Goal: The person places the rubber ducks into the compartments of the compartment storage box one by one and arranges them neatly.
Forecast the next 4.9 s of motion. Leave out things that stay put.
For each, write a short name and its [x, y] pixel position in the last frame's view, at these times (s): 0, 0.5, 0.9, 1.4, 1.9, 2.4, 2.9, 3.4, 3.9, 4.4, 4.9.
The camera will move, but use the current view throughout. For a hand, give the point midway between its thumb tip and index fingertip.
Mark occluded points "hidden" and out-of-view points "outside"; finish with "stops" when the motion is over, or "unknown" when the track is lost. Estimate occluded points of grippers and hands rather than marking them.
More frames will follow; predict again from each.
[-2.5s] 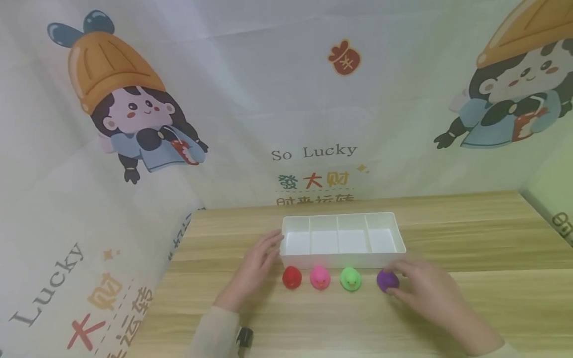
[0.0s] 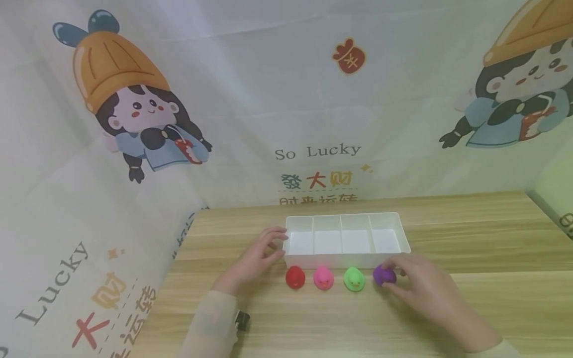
purple rubber duck: [384, 275] [373, 266] [366, 261] [348, 253] [333, 248] [320, 242] [311, 235] [305, 234] [302, 236] stops
right hand: [368, 272] [358, 263] [351, 258] [334, 250] [320, 247] [307, 240] [299, 233] [294, 233] [292, 235] stops

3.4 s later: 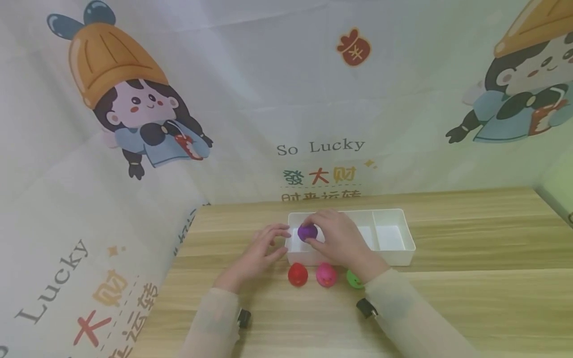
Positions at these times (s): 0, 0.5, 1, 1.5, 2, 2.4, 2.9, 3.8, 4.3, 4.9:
right hand: [297, 230] [294, 232] [292, 234] [293, 236] [293, 235] [293, 235] [293, 230] [310, 234] [319, 236] [330, 241]

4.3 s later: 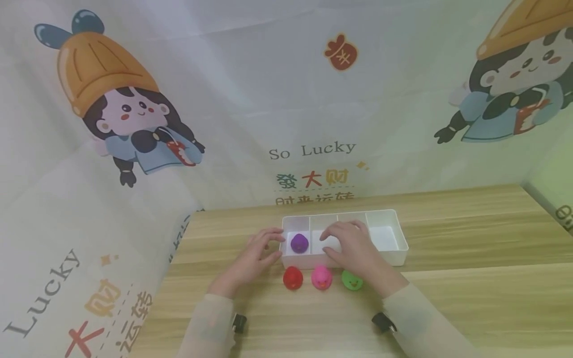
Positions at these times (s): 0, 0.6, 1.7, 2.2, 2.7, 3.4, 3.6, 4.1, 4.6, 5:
right hand: [313, 239] [323, 243] [334, 252] [338, 257] [340, 264] [341, 272] stops

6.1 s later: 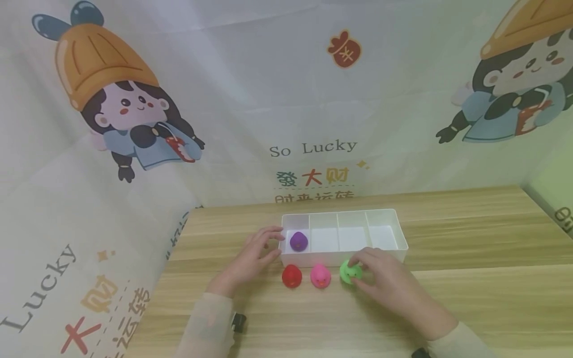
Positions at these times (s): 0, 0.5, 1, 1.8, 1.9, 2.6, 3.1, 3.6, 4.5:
green rubber duck: [351, 271] [348, 268] [345, 265] [340, 260] [340, 259] [336, 254] [332, 249] [330, 244] [328, 240]
right hand: [339, 267] [336, 265] [334, 261] [330, 256] [330, 255] [326, 248] [322, 244] [320, 239] [316, 235]

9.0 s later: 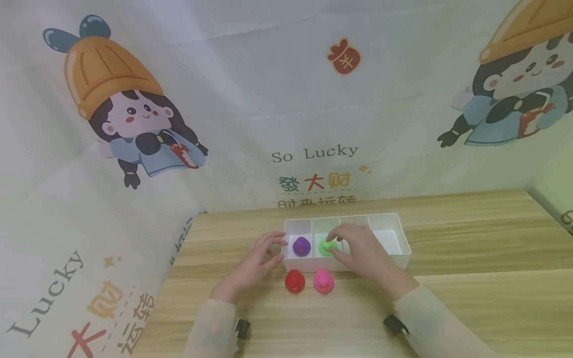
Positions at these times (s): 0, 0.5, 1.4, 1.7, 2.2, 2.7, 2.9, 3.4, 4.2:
right hand: [318, 241] [321, 249] [320, 262] [317, 265] [313, 272] [311, 276] stops

